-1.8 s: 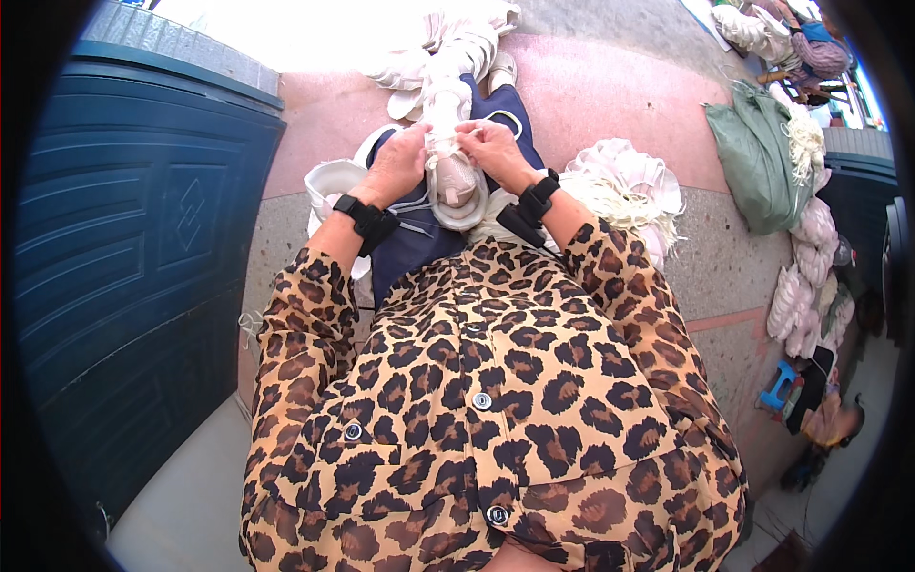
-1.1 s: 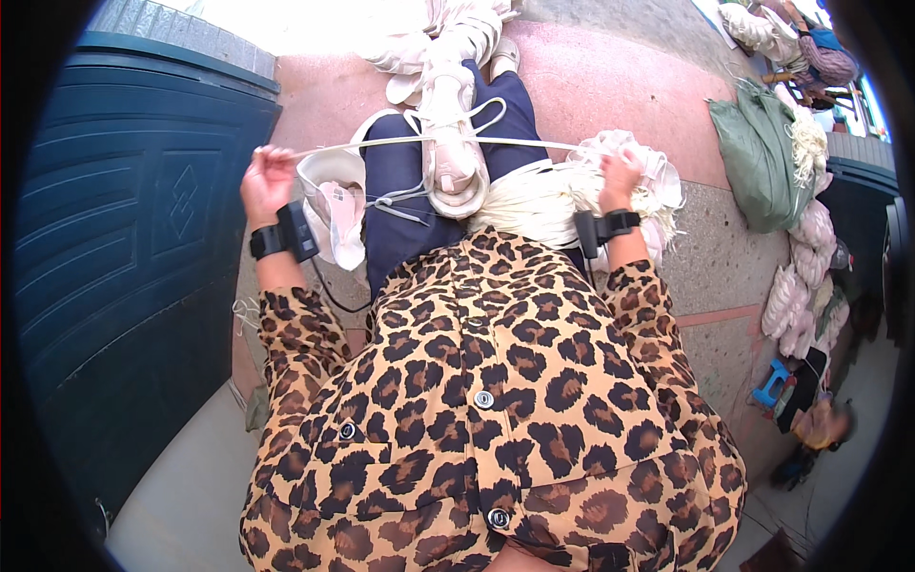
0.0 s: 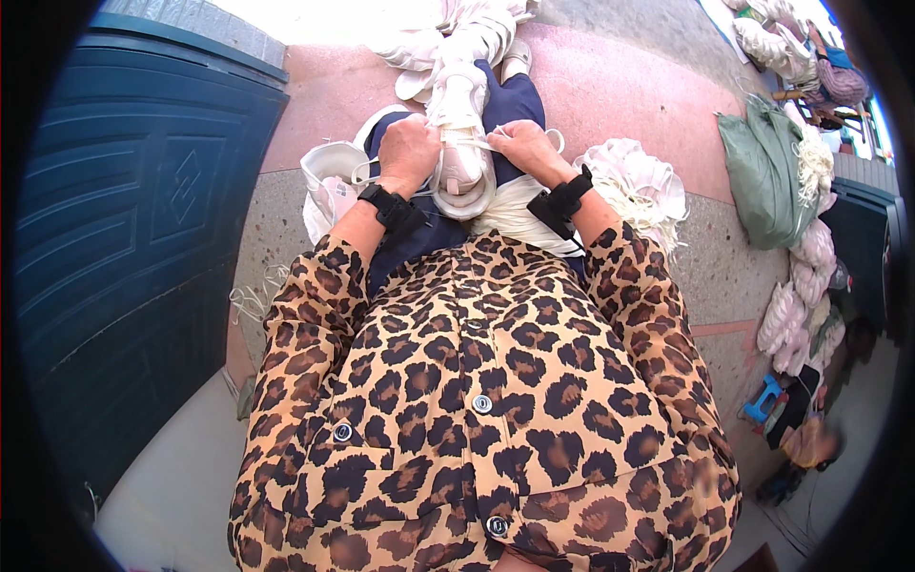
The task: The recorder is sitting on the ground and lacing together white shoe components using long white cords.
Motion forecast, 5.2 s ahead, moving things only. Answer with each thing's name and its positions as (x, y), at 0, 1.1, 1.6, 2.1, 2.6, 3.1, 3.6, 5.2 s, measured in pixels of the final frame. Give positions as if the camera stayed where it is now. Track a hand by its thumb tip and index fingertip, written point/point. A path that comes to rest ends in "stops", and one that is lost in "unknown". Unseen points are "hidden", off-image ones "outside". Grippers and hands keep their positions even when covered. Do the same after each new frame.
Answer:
left hand: (431, 126)/(424, 131) (428, 111)/(424, 122) (438, 125)/(437, 132) (222, 101)/(231, 97) (198, 141)/(208, 134) (421, 149)/(419, 150) (434, 143)/(429, 144) (445, 151)/(441, 142)
right hand: (489, 136)/(498, 148) (510, 173)/(524, 178) (594, 168)/(591, 159) (583, 177)/(582, 167) (582, 147)/(577, 143) (504, 155)/(500, 158) (503, 151)/(503, 150) (510, 142)/(510, 140)

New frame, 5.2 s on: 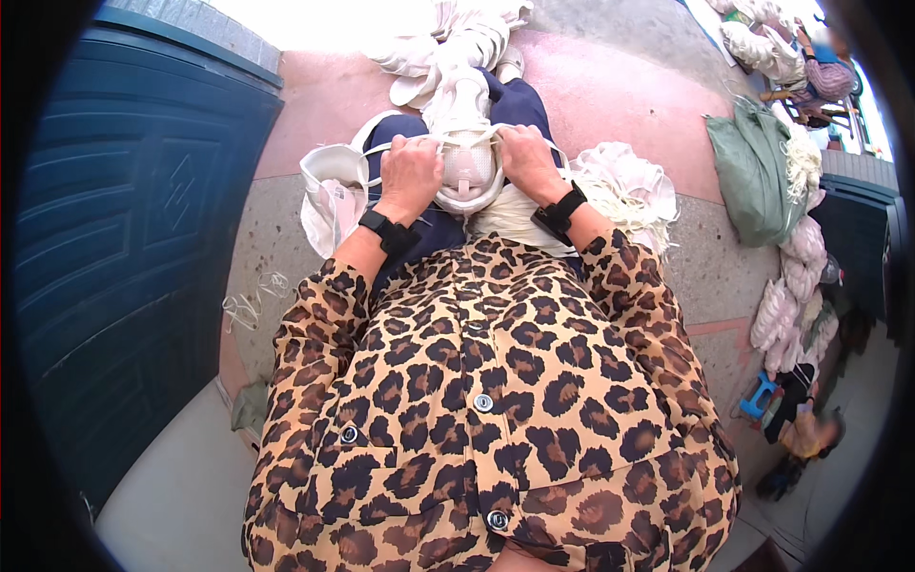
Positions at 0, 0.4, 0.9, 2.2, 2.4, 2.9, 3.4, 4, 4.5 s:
white and pink shoe upper: (465, 152) (460, 168) (457, 161) (457, 161) (455, 154) (455, 136) (462, 161) stops
white shoelace: (466, 137) (482, 144) (473, 113) (457, 141) (454, 145) (453, 143) (462, 144) (493, 107) (512, 97)
left hand: (439, 158)/(435, 149) (475, 145)/(468, 142) (478, 101)/(474, 95) (419, 146)/(416, 141) (412, 154)/(409, 151) (423, 149)/(416, 153) (399, 133)/(396, 127) (455, 123)/(454, 114) (490, 124)/(495, 133)
right hand: (502, 149)/(502, 146) (489, 152)/(503, 149) (484, 154)/(483, 154) (509, 161)/(508, 165) (467, 176)/(474, 181) (453, 163)/(455, 158) (480, 173)/(484, 175) (672, 33)/(660, 72) (689, 13)/(668, 30)

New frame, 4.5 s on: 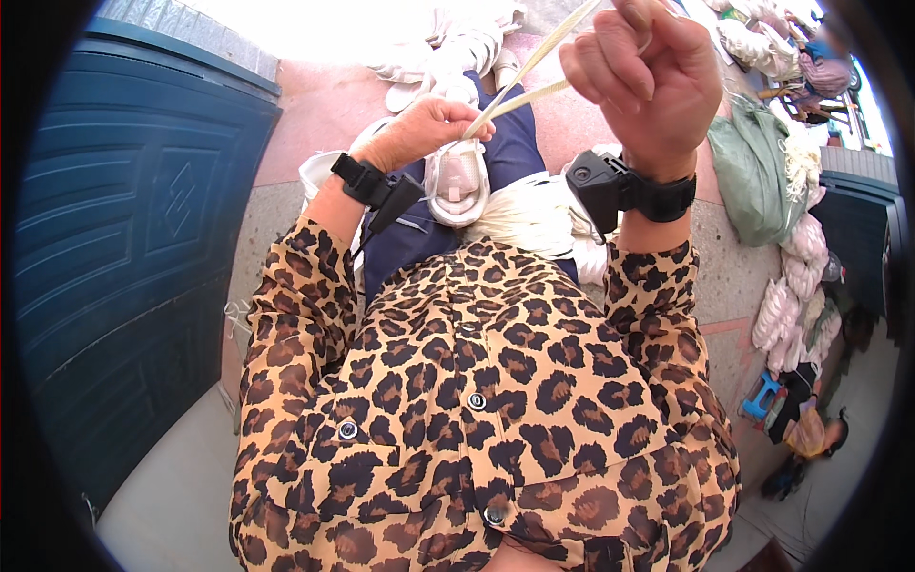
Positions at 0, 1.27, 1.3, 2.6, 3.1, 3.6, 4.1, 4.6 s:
white and pink shoe upper: (456, 172) (452, 165) (452, 165) (455, 154) (439, 148) stops
white shoelace: (503, 100) (454, 148) (452, 147) (455, 142) (459, 103) (441, 146) stops
white and pink shoe upper: (319, 174) (319, 174) (319, 174) (319, 174) (319, 174) (321, 200) (263, 225) (308, 171)
left hand: (483, 127)/(488, 136) (412, 163)/(411, 166) (412, 162)/(411, 166) (423, 168)/(425, 163) (453, 87)/(452, 94) (335, 216)/(309, 197) (284, 195)/(282, 204) (328, 188)/(333, 183)
right hand: (670, 6)/(647, 24) (489, 154)/(491, 159) (487, 156)/(489, 161) (486, 159)/(486, 159) (465, 91)/(466, 98) (536, 106)/(537, 98) (406, 186)/(400, 166) (371, 192)/(378, 180)

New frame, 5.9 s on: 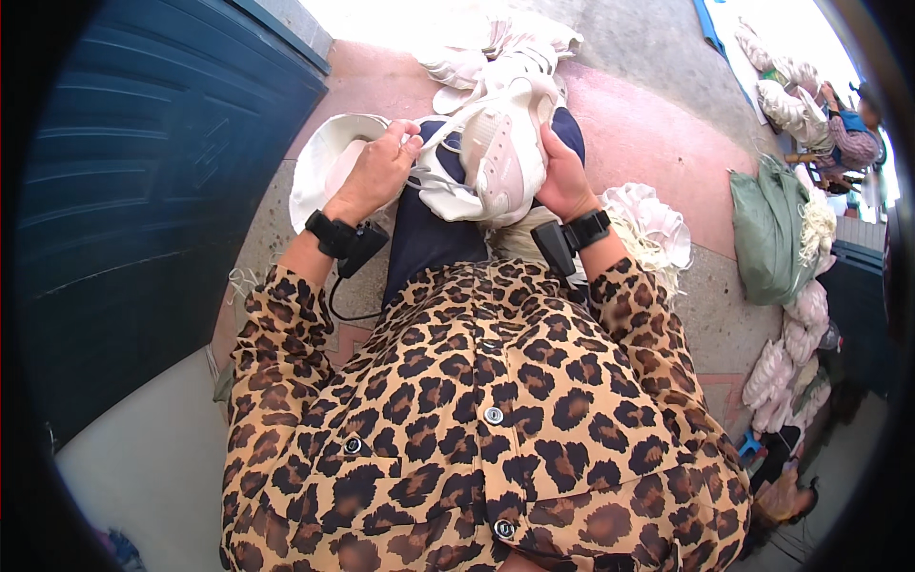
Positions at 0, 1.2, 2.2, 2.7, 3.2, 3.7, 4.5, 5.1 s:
white shoelace: hidden hidden hidden hidden hidden hidden (561, 144) (564, 185)
left hand: (418, 140)/(414, 132) (498, 216)/(502, 200) (480, 180)/(481, 173) (465, 178)/(456, 169) (475, 181)/(507, 158) (473, 200)/(488, 170) (554, 182)/(552, 172) (501, 183)/(492, 183)
right hand: (548, 124)/(519, 117) (534, 191)/(510, 195) (517, 180)/(520, 168) (506, 180)/(510, 177) (533, 183)/(540, 171) (539, 197)/(536, 191) (603, 131)/(602, 122) (503, 178)/(502, 181)

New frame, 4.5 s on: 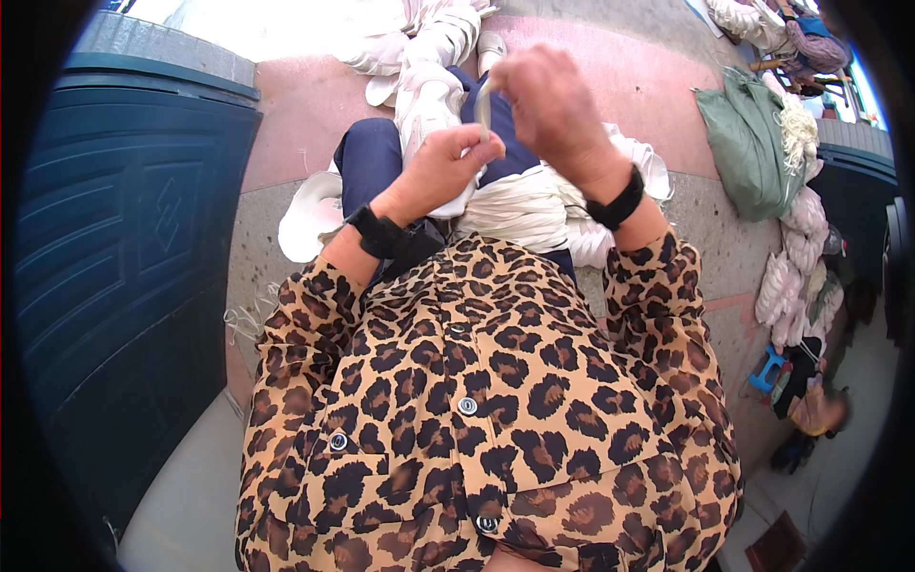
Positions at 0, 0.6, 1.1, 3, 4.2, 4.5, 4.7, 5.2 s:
white and pink shoe upper: (432, 129) (432, 129) (437, 157) (453, 154) (436, 166) stops
white shoelace: (483, 109) (510, 146) (442, 123) (436, 113) (427, 130) stops
left hand: (489, 147)/(487, 138) (444, 160)/(438, 162) (431, 126)/(422, 119) (116, 255)/(119, 262) (399, 134)/(399, 138) (402, 130)/(399, 133) (414, 129)/(406, 134) (414, 146)/(404, 139)
right hand: (521, 84)/(515, 75) (445, 155)/(447, 157) (456, 117)/(456, 132) (797, 192)/(794, 182) (456, 132)/(454, 132) (453, 131)/(452, 129) (453, 128)/(457, 126) (457, 133)/(460, 132)

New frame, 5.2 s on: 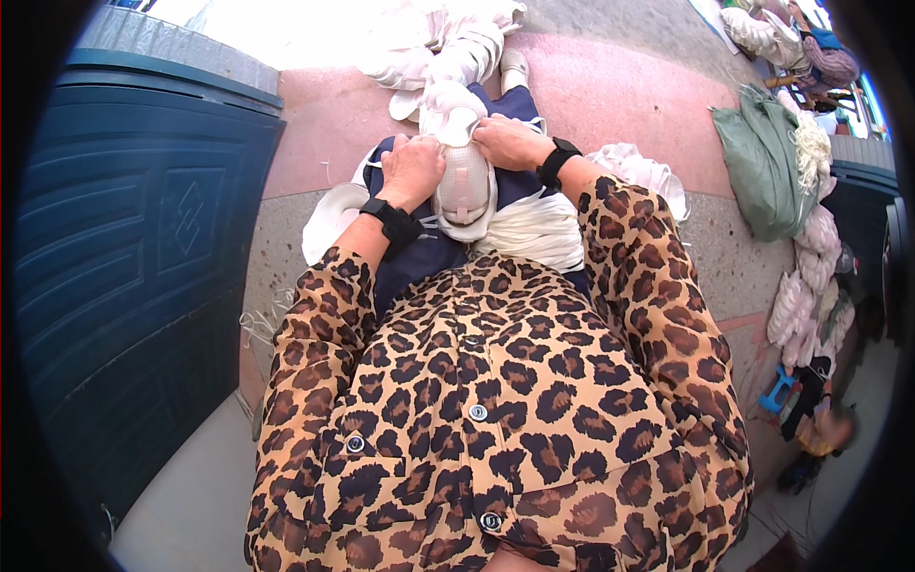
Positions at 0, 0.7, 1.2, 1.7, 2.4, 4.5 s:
white shoelace: (457, 142) (455, 142) (475, 131) (451, 143) (476, 134) (521, 72)
left hand: (441, 158)/(431, 150) (442, 154)/(439, 147) (443, 151)/(440, 144) (444, 153)/(444, 142) (472, 145)/(468, 149) (471, 114)/(476, 100)
right hand: (483, 147)/(485, 146) (478, 155)/(480, 151) (444, 180)/(446, 173) (465, 157)/(467, 156) (478, 139)/(467, 137) unknown

